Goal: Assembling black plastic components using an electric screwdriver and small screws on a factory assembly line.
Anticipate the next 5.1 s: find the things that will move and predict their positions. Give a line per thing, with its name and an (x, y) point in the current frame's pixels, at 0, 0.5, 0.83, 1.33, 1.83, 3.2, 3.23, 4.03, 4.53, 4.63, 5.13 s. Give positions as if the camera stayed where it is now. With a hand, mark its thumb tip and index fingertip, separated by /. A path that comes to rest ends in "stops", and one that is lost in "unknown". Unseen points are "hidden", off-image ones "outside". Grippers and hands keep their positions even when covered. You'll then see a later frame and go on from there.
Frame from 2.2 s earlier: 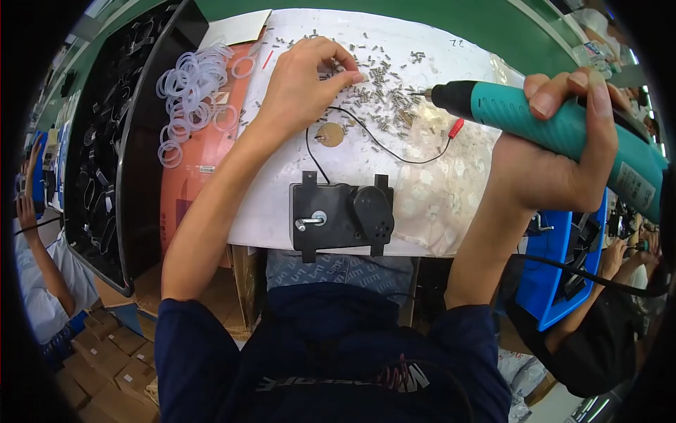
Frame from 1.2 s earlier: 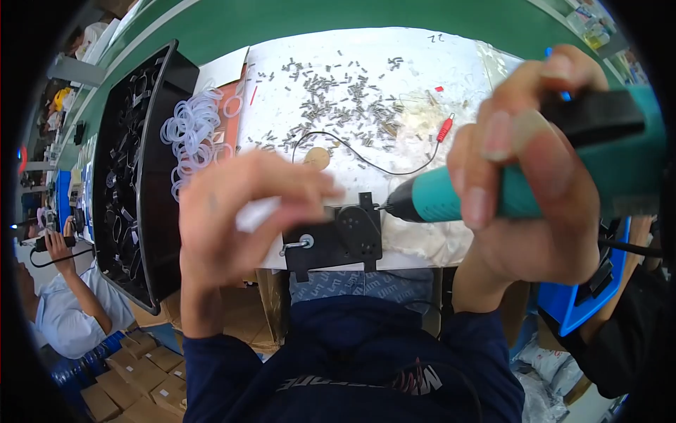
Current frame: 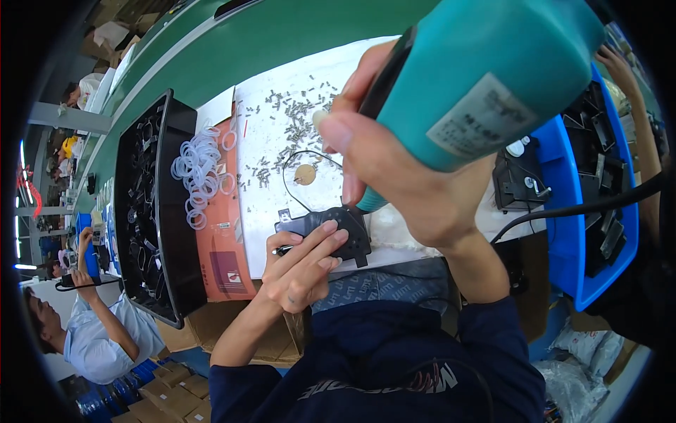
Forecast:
teal electric screwdriver: (454, 100) (447, 102) (418, 116) (509, 347) (469, 352) (353, 292) (349, 291) (338, 299) (366, 289) (456, 286) (537, 232)
black gearbox with crank and wire: (321, 237) (325, 235) (323, 233) (316, 250) (313, 247) (334, 233) (333, 233) (335, 231) (333, 232) stops
left hand: (327, 251)/(326, 255) (330, 250)/(327, 258) (334, 243)/(328, 256) (353, 282)/(314, 293) (361, 289)/(303, 294) (338, 262)/(347, 224) (338, 262)/(347, 225) (338, 265)/(347, 225) (338, 262)/(347, 227) (338, 259)/(347, 224) (330, 257)/(342, 225)
right hand: (329, 122)/(350, 90) (316, 145)/(337, 134) (315, 156)/(334, 141) (598, 384)/(630, 333) (541, 415)/(585, 348) (368, 292)/(318, 184) (363, 292)/(313, 185) (306, 246)/(320, 211) (376, 314)/(376, 250) (529, 317)/(530, 254) (558, 205)/(562, 174)

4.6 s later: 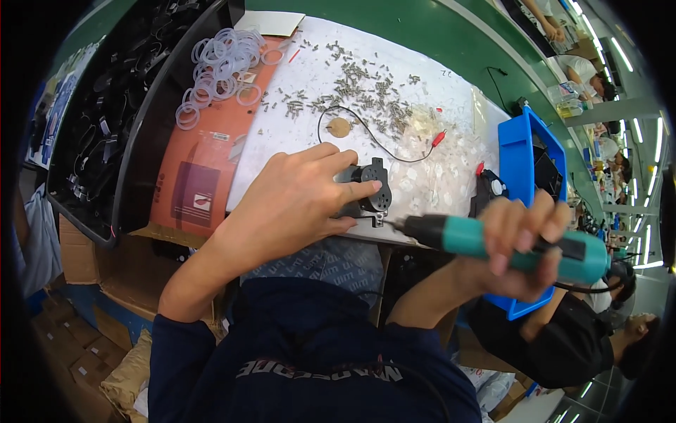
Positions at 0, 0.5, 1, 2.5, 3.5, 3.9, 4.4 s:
teal electric screwdriver: (502, 243) (516, 238) (512, 221) (513, 213) (524, 228) (526, 214) (523, 206)
black gearbox with crank and wire: (352, 188) (342, 189) (333, 193) (331, 201) outside outside outside
black gearbox with crank and wire: hidden (517, 110) (517, 110) (517, 110) (517, 110) (481, 54) (451, 139)
left hand: (341, 216)/(375, 185) (336, 212)/(372, 184) (330, 214)/(374, 183) (326, 221)/(362, 182) outside (437, 57)/(468, 30) (377, 140)/(341, 37)
right hand: (551, 258)/(552, 227) (535, 225)/(542, 209) (530, 201)/(533, 174) (534, 191)/(529, 172) (510, 200)/(521, 190) (510, 188)/(519, 178) (518, 179)/(523, 167)

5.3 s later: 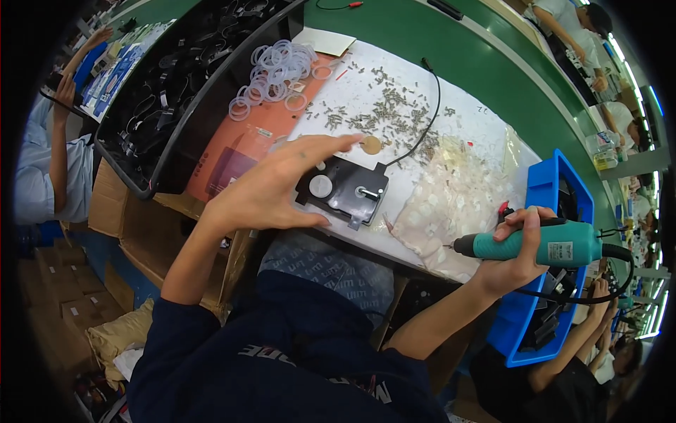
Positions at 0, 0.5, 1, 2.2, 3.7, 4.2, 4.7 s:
teal electric screwdriver: (530, 244) (538, 276) outside outside (500, 399) (479, 396) (470, 366)
black gearbox with crank and wire: (343, 190) (432, 151) hidden (411, 371) hidden hidden hidden
black gearbox with crank and wire: (506, 230) (506, 230) (506, 230) (506, 230) (506, 230) (488, 240) (349, 198)
left hand: (320, 217)/(361, 141) (360, 161)/(399, 88) unknown
right hand: (531, 212)/(538, 204) (528, 245)/(542, 241) (448, 414)/(458, 412) outside outside/(503, 417) outside/(467, 420) (439, 387)/(451, 385)

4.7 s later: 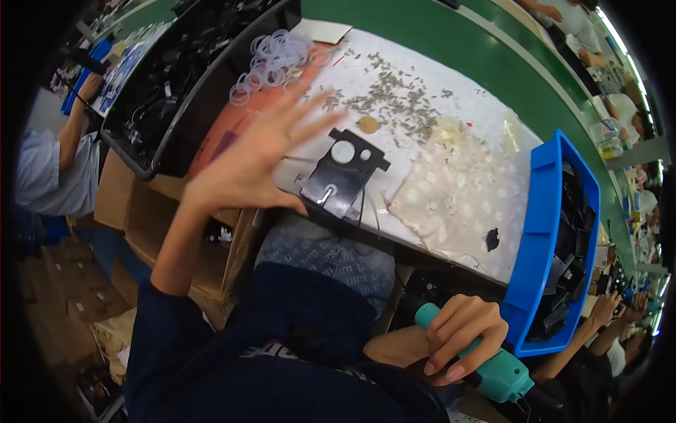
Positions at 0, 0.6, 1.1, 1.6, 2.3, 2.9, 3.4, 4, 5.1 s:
teal electric screwdriver: (472, 352) (463, 338) (469, 351) (493, 333) (512, 187) (508, 202) (507, 219) (514, 231) (459, 216)
black gearbox with crank and wire: (342, 174) (336, 168) (336, 162) (359, 184) (367, 180) stops
translucent rubber ring: hidden hidden hidden hidden hidden hidden (292, 76) (384, 185) hidden
left hand: (305, 210)/(343, 116) (316, 243)/(332, 224) (328, 205)/(300, 127) (315, 200)/(336, 109) (122, 239)/(131, 229) (156, 85)/(157, 75) (285, 91)/(288, 77) (377, 192)/(386, 183) (418, 176)/(413, 142)
right hand: (438, 376)/(450, 373) (428, 368)/(443, 357) (437, 372)/(435, 362) (496, 374)/(504, 361) (518, 147)/(526, 129) (508, 169)/(519, 147) (511, 202)/(523, 162) (521, 207)/(534, 177) (429, 224)/(443, 209)

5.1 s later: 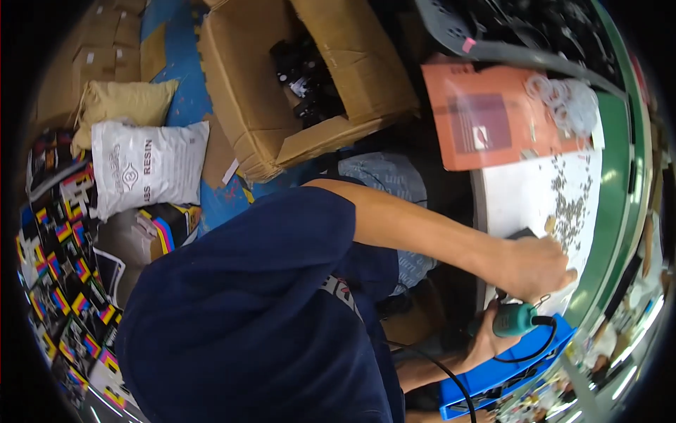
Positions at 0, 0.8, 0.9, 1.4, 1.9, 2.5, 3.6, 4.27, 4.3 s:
teal electric screwdriver: (511, 318) (495, 379) (502, 373) (495, 376) (489, 379) (483, 373) (588, 373) (585, 347) (585, 348)
black gearbox with crank and wire: (522, 239) (522, 239) (522, 239) (522, 239) (522, 239) (513, 256) (526, 276) stops
black perforated plastic cover: hidden hidden outside outside (540, 298) (521, 290) (529, 293) stops
left hand: (533, 290)/(552, 273) outside outside outside (519, 285)/(543, 303) (499, 275)/(523, 288) (555, 235)/(560, 229) (566, 253)/(574, 249) (569, 253)/(574, 248)
right hand: (495, 300)/(508, 302) (510, 358)/(532, 357) (517, 356)/(536, 359) (513, 347)/(528, 344) (494, 350)/(513, 360) (487, 343)/(505, 353) (601, 385)/(615, 373) (595, 354)/(604, 351) (594, 357)/(603, 354)

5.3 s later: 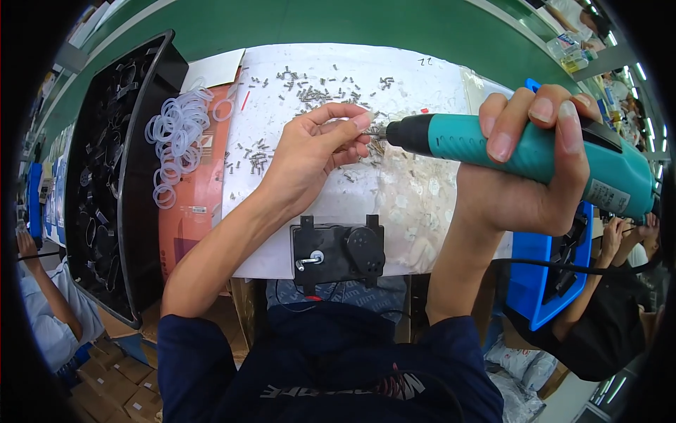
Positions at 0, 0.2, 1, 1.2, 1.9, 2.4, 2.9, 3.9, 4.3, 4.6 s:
teal electric screwdriver: (523, 151) (522, 150) (521, 265) (468, 352) (444, 332) (423, 367) (524, 357) (499, 140) (486, 145) (478, 150)
small metal screw: (368, 132) (367, 131) (393, 244) (350, 309) (323, 295) hidden hidden hidden hidden hidden
small metal screw: hidden hidden hidden hidden hidden hidden hidden (352, 140) (350, 151) (347, 153)
left hand: (362, 117)/(365, 116) (362, 118)/(366, 117) (359, 114)/(380, 113) (381, 225)/(408, 204) (365, 232)/(404, 215) (368, 235)/(406, 207) (318, 110)/(313, 87) (348, 146)/(341, 131) (351, 161)/(334, 148) (349, 163)/(333, 153)
right hand: (580, 142)/(581, 94) (576, 141)/(579, 88) (619, 287)/(632, 249) (558, 399)/(587, 357) (499, 344)/(517, 303) (434, 339)/(467, 316) (569, 387)/(609, 354) (555, 110)/(553, 61) (542, 116)/(534, 59) (526, 119)/(520, 52)

